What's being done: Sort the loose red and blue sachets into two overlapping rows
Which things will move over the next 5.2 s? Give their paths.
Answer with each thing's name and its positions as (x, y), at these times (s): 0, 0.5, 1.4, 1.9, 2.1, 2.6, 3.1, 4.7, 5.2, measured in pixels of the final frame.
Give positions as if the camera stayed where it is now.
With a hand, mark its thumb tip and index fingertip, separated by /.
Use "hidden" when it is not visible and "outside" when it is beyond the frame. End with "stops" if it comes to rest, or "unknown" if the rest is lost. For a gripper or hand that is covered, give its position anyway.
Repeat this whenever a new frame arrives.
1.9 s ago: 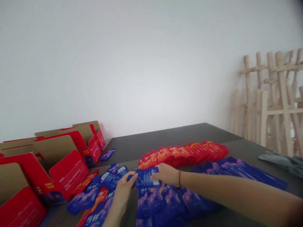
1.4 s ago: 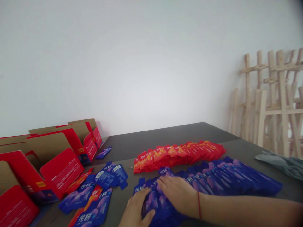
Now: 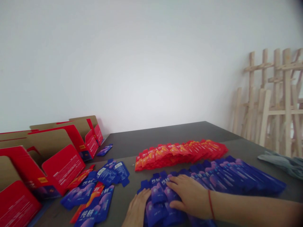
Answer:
blue sachet: (159, 192) (164, 192) (164, 187) (164, 194) (163, 195) (162, 196) (154, 186) hidden hidden
blue sachet: (112, 167) (112, 167) (112, 167) (112, 167) (112, 167) (112, 167) (110, 170) (153, 192) (151, 197)
left hand: outside/(150, 192) (154, 221)/(157, 197) (157, 222)/(157, 197) (156, 219)/(157, 199) (156, 219)/(157, 199) (149, 197)/(151, 189) (115, 179)/(118, 167) unknown
right hand: (169, 206)/(166, 184) outside/(169, 199) (180, 219)/(169, 201) (167, 190)/(163, 185) (175, 210)/(164, 196) (174, 219)/(163, 202) (162, 218)/(157, 197) (163, 207)/(157, 186) unknown

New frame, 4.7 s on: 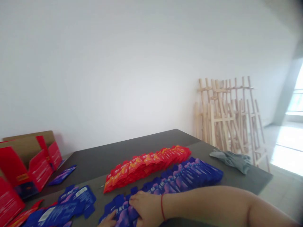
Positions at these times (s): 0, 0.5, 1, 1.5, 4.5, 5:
blue sachet: (124, 213) (120, 221) outside outside hidden hidden
blue sachet: (56, 216) (56, 216) (56, 216) (56, 216) outside (127, 218)

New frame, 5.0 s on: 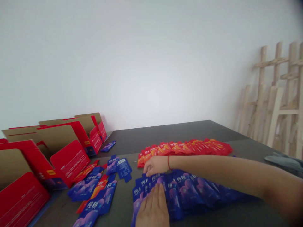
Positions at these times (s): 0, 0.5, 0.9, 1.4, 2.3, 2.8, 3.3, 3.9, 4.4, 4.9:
blue sachet: (156, 192) (151, 191) (150, 194) (150, 194) (150, 194) (150, 194) hidden hidden hidden hidden
blue sachet: (124, 168) (124, 168) (123, 167) (123, 170) (119, 172) (131, 177) (165, 177) (165, 191) (166, 189) (160, 190)
left hand: (153, 204)/(161, 185) (149, 199)/(158, 196) (126, 180)/(129, 167) (118, 183)/(130, 172) (112, 165)/(116, 162) (127, 177)/(126, 180) (155, 195)/(162, 178) (144, 209)/(154, 193) (143, 203)/(155, 190) (132, 195)/(138, 180)
right hand: (146, 177)/(145, 176) (152, 187)/(147, 181) (143, 180)/(140, 179) (138, 168)/(133, 168) (125, 166)/(123, 166) (136, 171)/(141, 173) unknown

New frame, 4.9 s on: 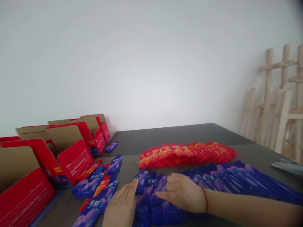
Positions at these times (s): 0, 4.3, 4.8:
right hand: (165, 200)/(157, 197) (151, 187)/(151, 182) (153, 206)/(154, 190)

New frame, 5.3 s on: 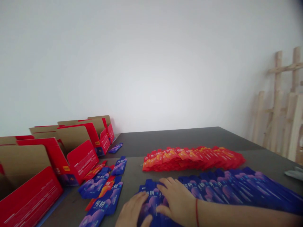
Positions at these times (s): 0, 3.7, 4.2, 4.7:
blue sachet: (113, 197) hidden (157, 203) (155, 203)

